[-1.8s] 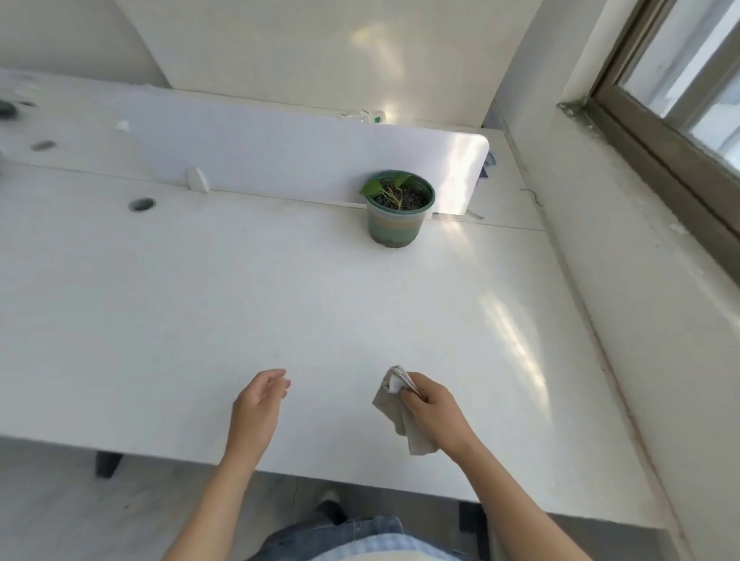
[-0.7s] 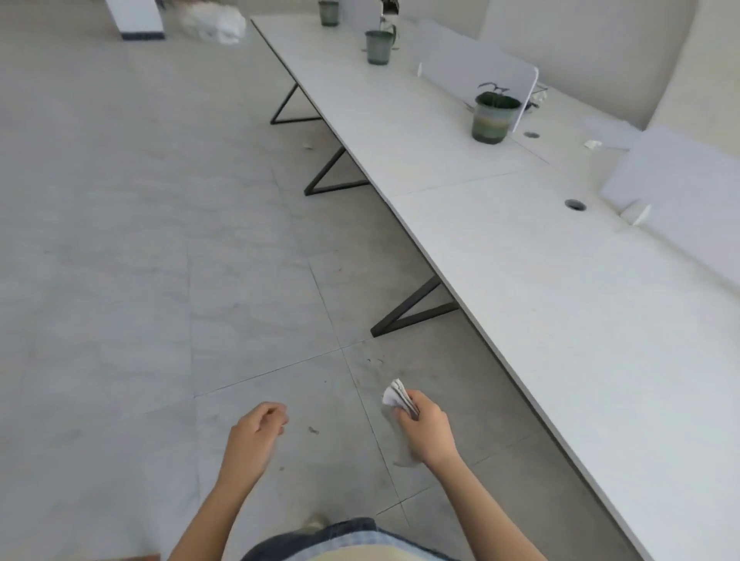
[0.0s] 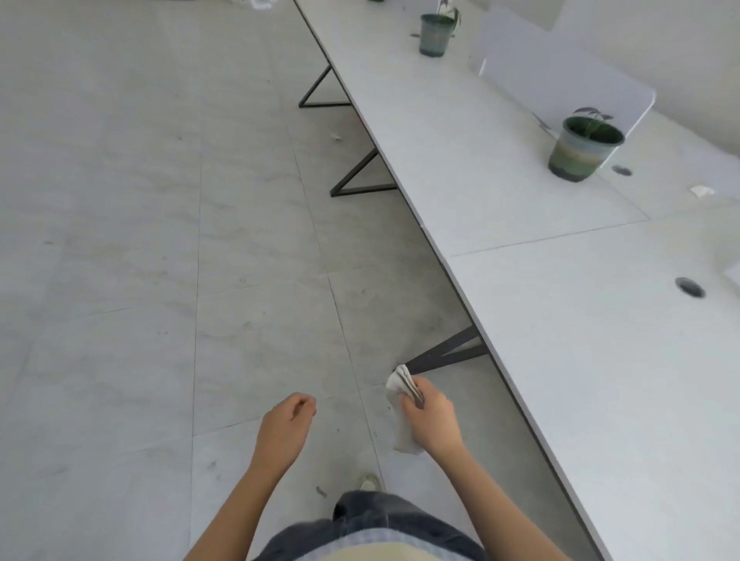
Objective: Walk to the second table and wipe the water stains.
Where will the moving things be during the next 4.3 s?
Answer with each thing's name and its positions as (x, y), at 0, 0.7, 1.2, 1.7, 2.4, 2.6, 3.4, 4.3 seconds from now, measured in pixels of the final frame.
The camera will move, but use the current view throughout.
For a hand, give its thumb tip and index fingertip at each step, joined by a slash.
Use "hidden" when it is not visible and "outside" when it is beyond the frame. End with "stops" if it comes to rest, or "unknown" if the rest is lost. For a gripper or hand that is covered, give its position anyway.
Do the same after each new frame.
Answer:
grey wiping cloth: (401, 401) (367, 247) (374, 201) (462, 152) (581, 196) (531, 164) (512, 141) (533, 172)
left hand: (311, 400)/(320, 408) (306, 214)/(312, 219) (333, 185)/(336, 187) (408, 140)/(412, 145) (453, 147)/(447, 151) (453, 147)/(449, 149) stops
right hand: (405, 394)/(401, 390) (370, 237)/(369, 243) (375, 202)/(375, 205) (472, 150)/(468, 145) (555, 191)/(572, 198) (505, 158)/(518, 172) (495, 138)/(501, 147) (515, 165)/(519, 173)

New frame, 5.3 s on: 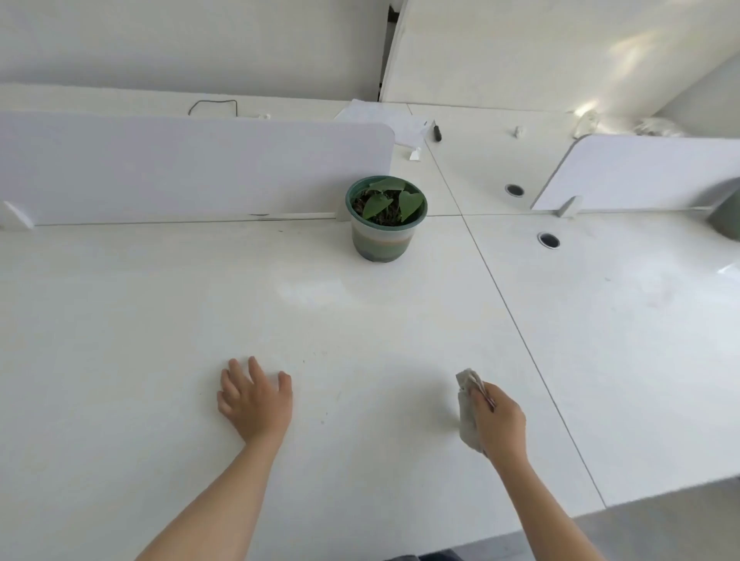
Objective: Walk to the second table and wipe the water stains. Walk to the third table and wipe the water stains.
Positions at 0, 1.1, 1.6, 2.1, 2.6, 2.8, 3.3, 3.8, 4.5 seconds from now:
grey wiping cloth: (469, 407) outside outside outside outside outside outside outside outside
left hand: (277, 380)/(253, 368) outside outside unknown
right hand: (472, 383)/(467, 402) outside outside outside outside outside outside outside outside

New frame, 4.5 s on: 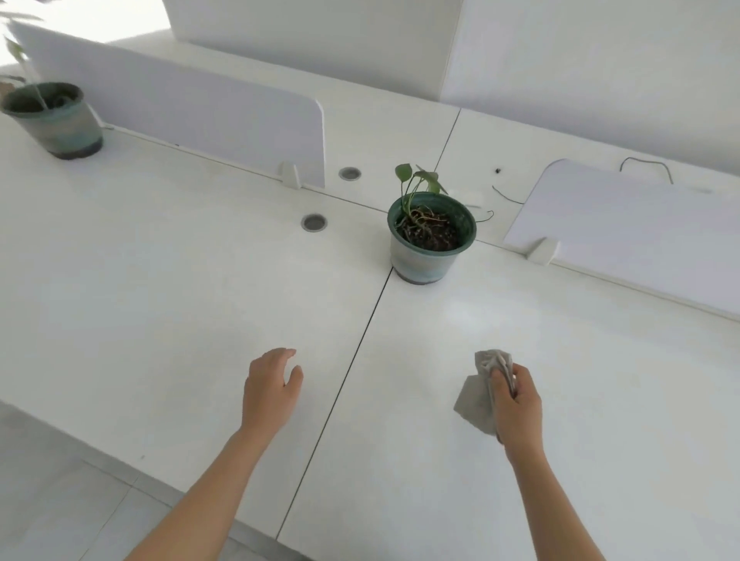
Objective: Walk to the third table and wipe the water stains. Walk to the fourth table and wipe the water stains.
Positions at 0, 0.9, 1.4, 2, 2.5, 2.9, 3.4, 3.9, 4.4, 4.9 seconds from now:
grey wiping cloth: (484, 390) (456, 303) (368, 249) (458, 316) (433, 323) (406, 398) (422, 559) outside outside outside
left hand: (292, 369)/(292, 352) (304, 352)/(287, 344) (302, 338)/(289, 334) (305, 352)/(291, 337) (306, 351)/(291, 331) (306, 351)/(291, 328) (273, 378)/(269, 350) outside outside outside
right hand: (494, 366)/(489, 374) (435, 317)/(438, 301) (349, 261)/(363, 241) (457, 336)/(451, 322) (418, 351)/(415, 331) (415, 410)/(394, 392) (435, 535)/(437, 518) outside outside outside

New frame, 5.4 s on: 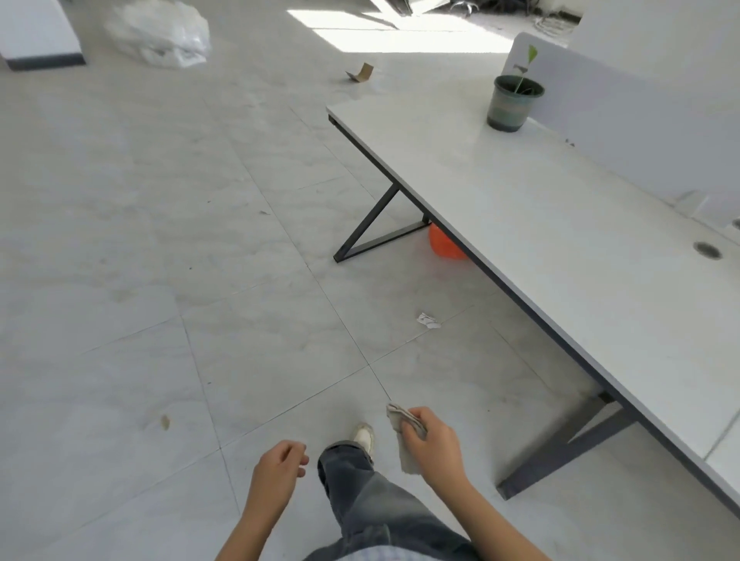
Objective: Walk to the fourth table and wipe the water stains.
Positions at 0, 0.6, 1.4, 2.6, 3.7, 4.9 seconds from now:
grey wiping cloth: (406, 436) (384, 266) (386, 163) (532, 141) (469, 109) (445, 106)
left hand: (300, 445)/(309, 454) (305, 275)/(314, 278) (340, 161)/(343, 166) (426, 115)/(419, 113) (424, 127)/(414, 133) (425, 121)/(420, 114)
right hand: (403, 420)/(399, 421) (385, 257)/(381, 258) (389, 164)/(385, 155) (526, 139)/(539, 139) (458, 110)/(468, 107) (449, 100)/(446, 111)

